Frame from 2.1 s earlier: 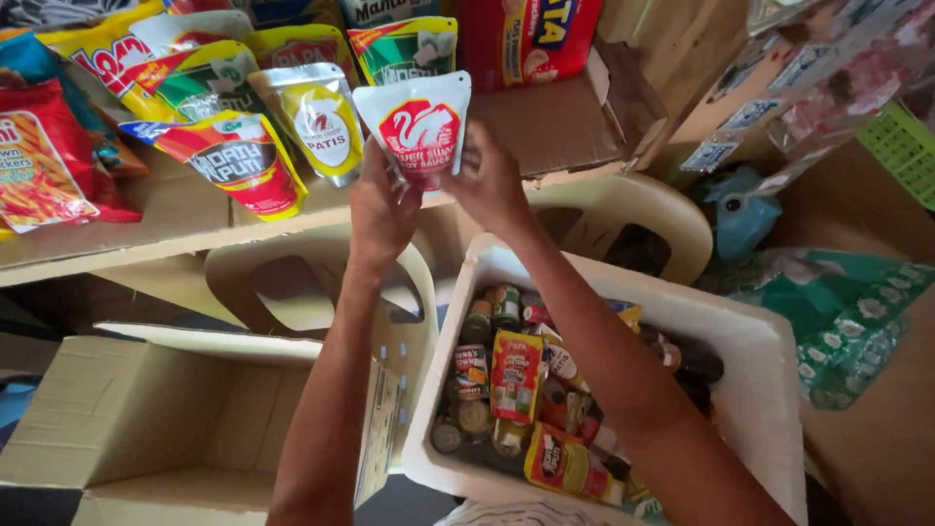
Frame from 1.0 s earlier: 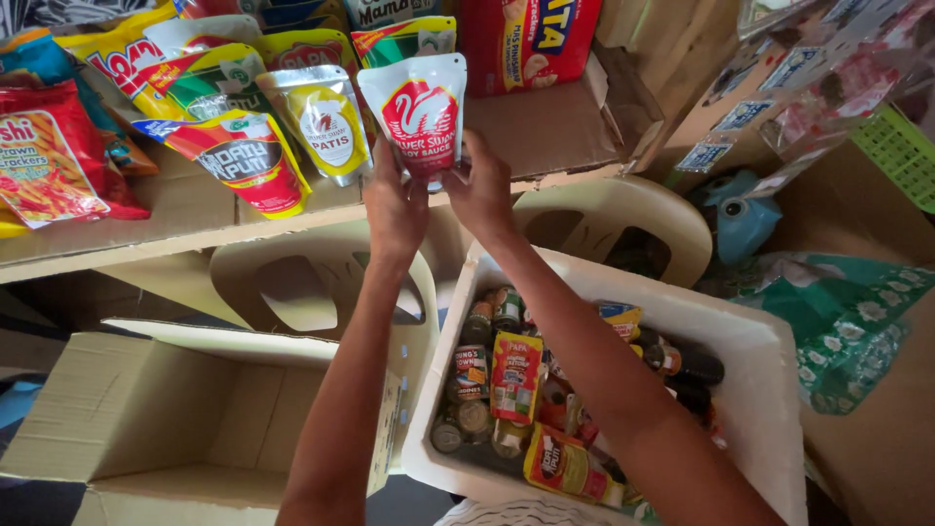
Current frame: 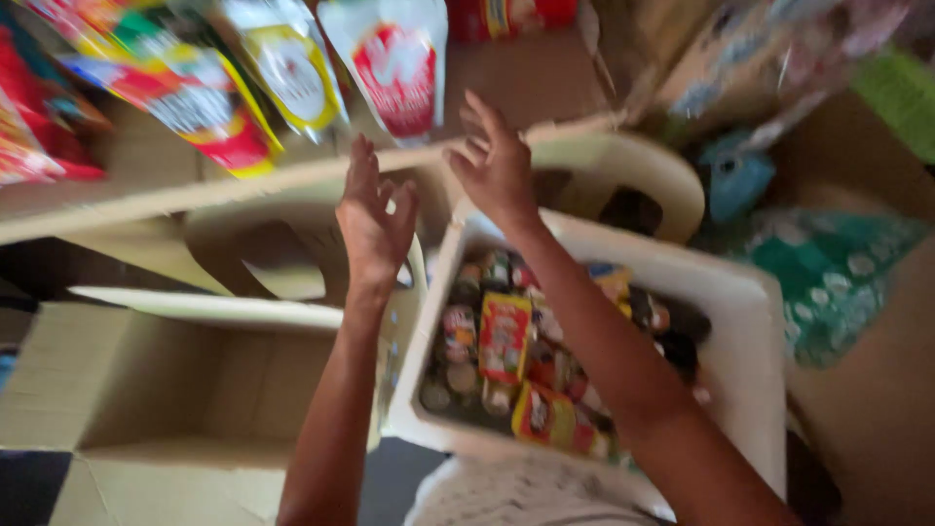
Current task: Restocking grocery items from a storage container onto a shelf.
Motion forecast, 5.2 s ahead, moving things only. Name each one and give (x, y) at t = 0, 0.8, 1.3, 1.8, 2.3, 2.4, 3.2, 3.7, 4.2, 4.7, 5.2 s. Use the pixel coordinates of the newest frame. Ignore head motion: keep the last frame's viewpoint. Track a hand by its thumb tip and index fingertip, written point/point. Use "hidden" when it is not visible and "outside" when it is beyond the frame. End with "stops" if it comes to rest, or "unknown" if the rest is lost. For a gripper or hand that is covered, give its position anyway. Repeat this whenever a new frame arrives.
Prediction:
red and yellow Papa banana ketchup pouch: (503, 338) (521, 324) (532, 337) (548, 361) (560, 366) (559, 367) (537, 330) (537, 325) (540, 329) (535, 332) (536, 350)
left hand: (409, 185)/(358, 134) (534, 347)/(541, 327) (524, 358)/(519, 326) (534, 340)/(531, 343) (543, 338)/(552, 351) (537, 338)/(546, 353) (537, 344)/(527, 318) (528, 360)/(529, 338) (535, 363)/(533, 345) (537, 370)/(534, 353) (549, 379)/(532, 353)
right hand: (447, 156)/(473, 95) (565, 325)/(562, 312) (537, 333)/(545, 317) (560, 338)/(557, 342) (567, 324)/(562, 333) (567, 322)/(561, 335) (559, 333)/(559, 317) (547, 359)/(550, 340) (564, 358)/(562, 342) (556, 375)/(547, 359) (558, 372)/(559, 344)

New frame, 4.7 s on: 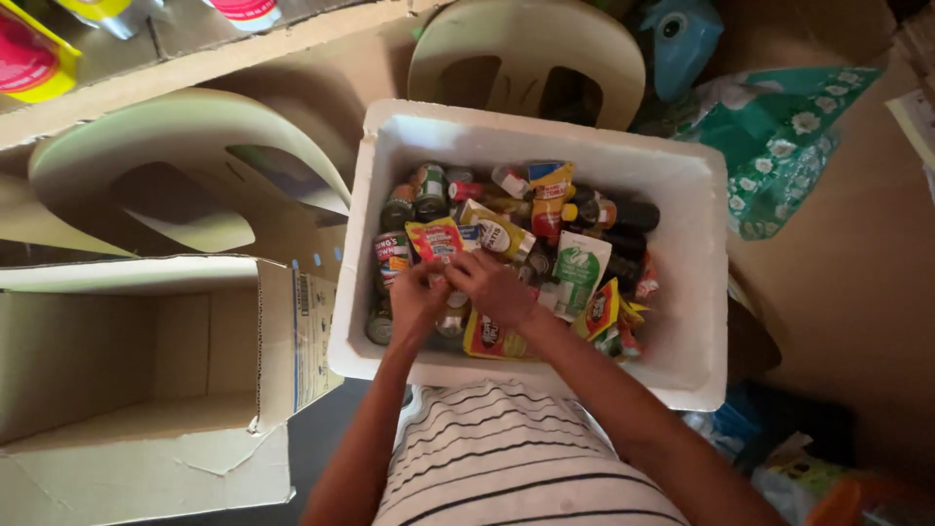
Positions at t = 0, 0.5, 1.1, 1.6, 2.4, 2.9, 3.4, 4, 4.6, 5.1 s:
red and yellow Papa banana ketchup pouch: (437, 244) (443, 261) (449, 246) (284, 207) outside outside outside outside outside outside
left hand: (448, 283)/(443, 266) (460, 290)/(443, 266) (450, 266)/(409, 228) (216, 230)/(233, 222) outside outside outside outside outside outside
right hand: (463, 285)/(452, 271) (469, 281)/(468, 252) (466, 244)/(454, 218) (288, 201)/(280, 196) outside outside outside outside outside outside

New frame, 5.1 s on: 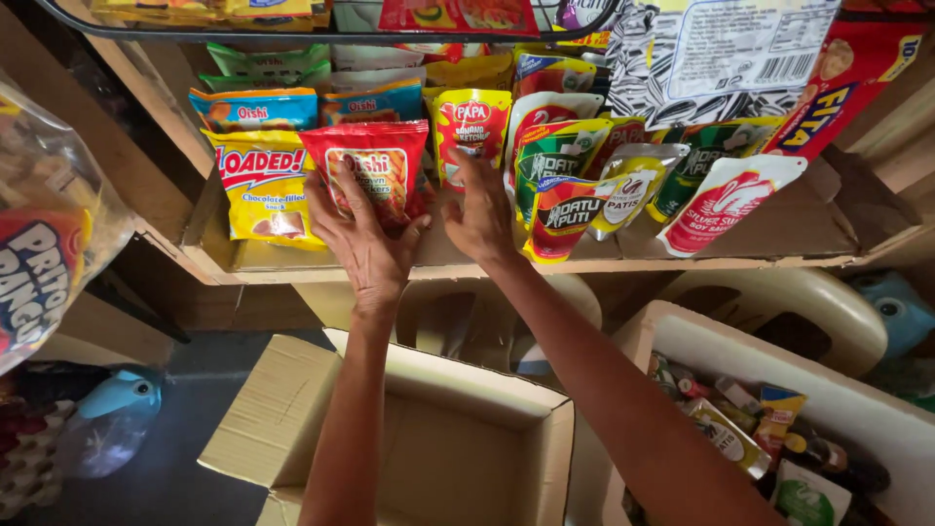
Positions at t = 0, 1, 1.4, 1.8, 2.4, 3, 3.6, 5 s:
red Oishi prawn crackers bag: (367, 172) (392, 177) hidden hidden hidden hidden hidden hidden
red and yellow Datu Puti pouch: outside outside outside outside outside outside (779, 516) (754, 472)
silver and yellow patis pouch: (701, 479) (701, 479) (701, 479) (701, 479) (701, 489) (730, 488) hidden hidden
left hand: (431, 219)/(336, 163) (502, 293)/(499, 257) (690, 407)/(706, 374) (720, 470)/(739, 435) (705, 464)/(685, 439) (731, 469)/(725, 450) (752, 470)/(746, 481) (729, 459)/(719, 445)
right hand: (452, 204)/(451, 148) (512, 289)/(501, 256) (689, 399)/(690, 370) (736, 459)/(735, 440) (723, 456)/(719, 436) outside (766, 462)/(763, 465) (742, 447)/(728, 441)

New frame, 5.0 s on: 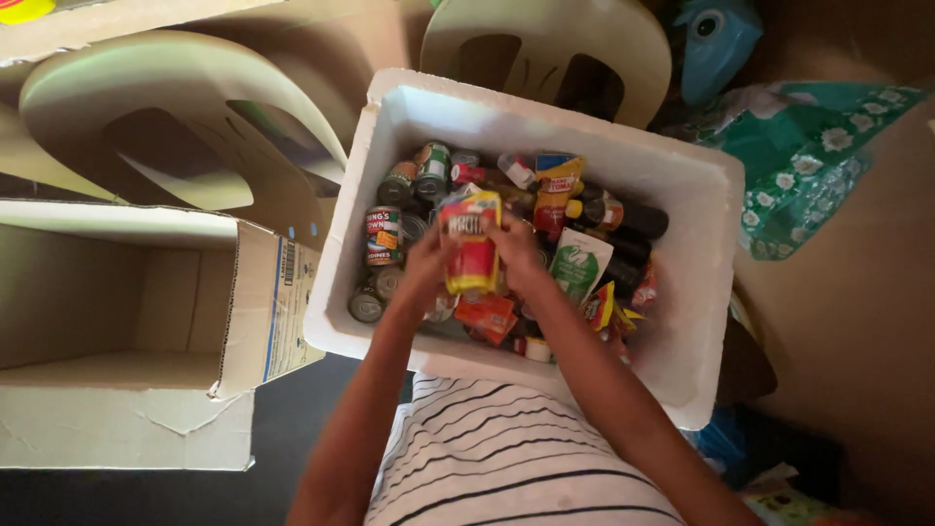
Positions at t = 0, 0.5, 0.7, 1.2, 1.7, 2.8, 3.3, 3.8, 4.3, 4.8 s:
red and yellow Datu Puti pouch: (472, 241) (465, 223) (466, 227) (467, 227) (464, 235) (470, 255) (468, 253) (468, 248) (483, 266) (462, 265)
left hand: (451, 234)/(453, 222) (465, 258)/(456, 223) (457, 253)/(454, 229) (454, 259)/(454, 234) (453, 258)/(438, 233) (455, 281)/(456, 285) (462, 273)/(460, 252) (468, 274)/(462, 243) (468, 259)/(468, 251) (458, 272)/(449, 245)
right hand: (482, 220)/(476, 217) (482, 256)/(484, 223) (491, 252)/(492, 228) (487, 258)/(474, 243) (476, 294)/(461, 262) (466, 195)/(472, 198) (483, 286)/(489, 263) (494, 273)/(495, 260) (511, 260)/(508, 261) (477, 259)/(468, 249)

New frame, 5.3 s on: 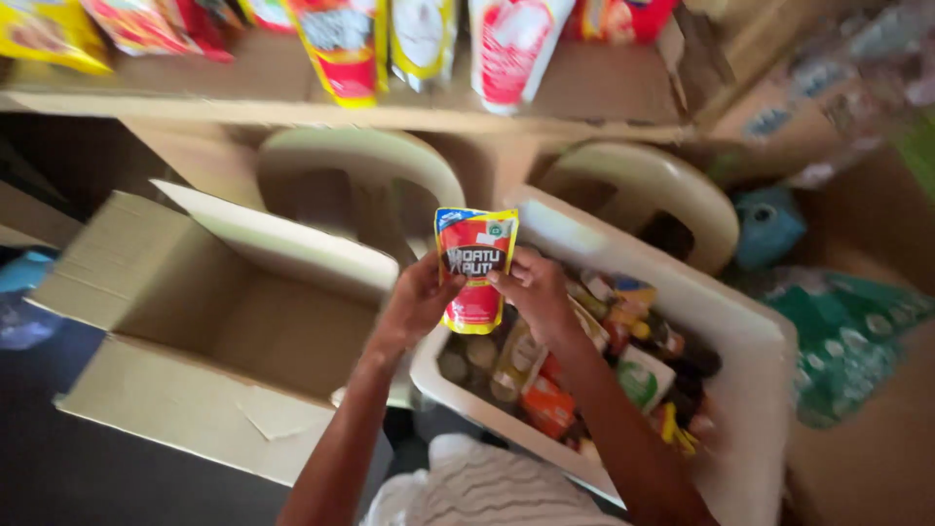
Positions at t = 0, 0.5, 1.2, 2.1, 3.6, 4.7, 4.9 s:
red and yellow Datu Puti pouch: (475, 269) (273, 125) (230, 2) outside outside hidden hidden
left hand: (464, 280)/(467, 260) (261, 135)/(253, 110) (199, 1)/(193, 0) (236, 14)/outside (257, 94)/(260, 43) (531, 345)/(530, 316) (540, 347)/(525, 318)
right hand: (491, 278)/(488, 261) (298, 137)/(294, 98) (228, 109)/(243, 34) (256, 101)/(250, 62) (287, 110)/(265, 40) (555, 333)/(560, 313) (552, 339)/(559, 319)

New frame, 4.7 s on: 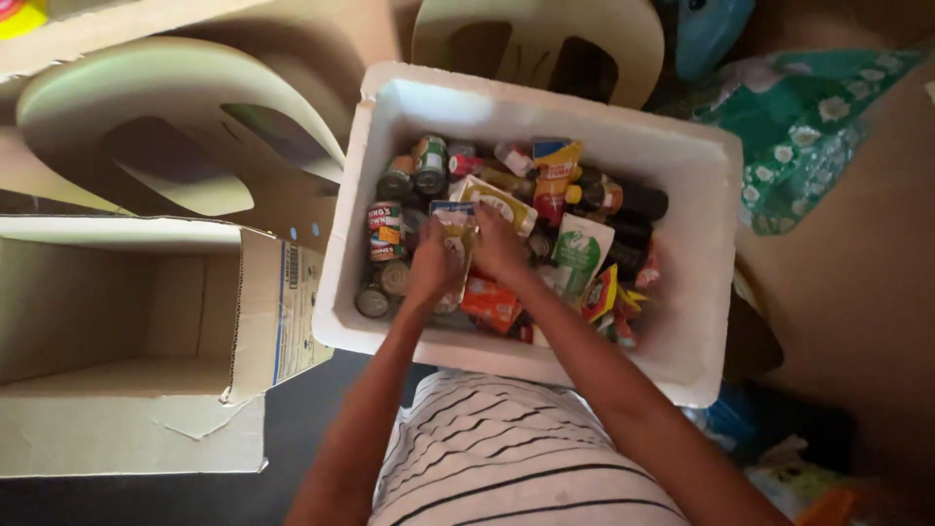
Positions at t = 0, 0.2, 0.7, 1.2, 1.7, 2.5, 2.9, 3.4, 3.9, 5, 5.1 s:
silver and yellow patis pouch: (454, 256) (464, 260) (474, 266) (487, 242) (480, 265) (468, 234) (469, 227) (468, 230) (472, 230) (458, 221) (451, 219)
left hand: (452, 249)/(441, 219) (463, 246)/(441, 220) (461, 229)/(466, 232) (497, 257)/(502, 256) (460, 226)/(478, 233) (480, 252)/(466, 229) (472, 254)/(462, 237) (468, 256)/(467, 239) (481, 255)/(464, 230) (448, 237)/(452, 222) (431, 230)/(435, 220)
right hand: (476, 226)/(474, 203) (474, 234)/(477, 208) (484, 227)/(485, 224) (501, 189)/(496, 195) (481, 213)/(480, 211) (490, 257)/(483, 235) (492, 253)/(484, 232) (491, 257)/(481, 242) (490, 253)/(488, 246) (484, 205)/(476, 209) (473, 196)/(466, 205)

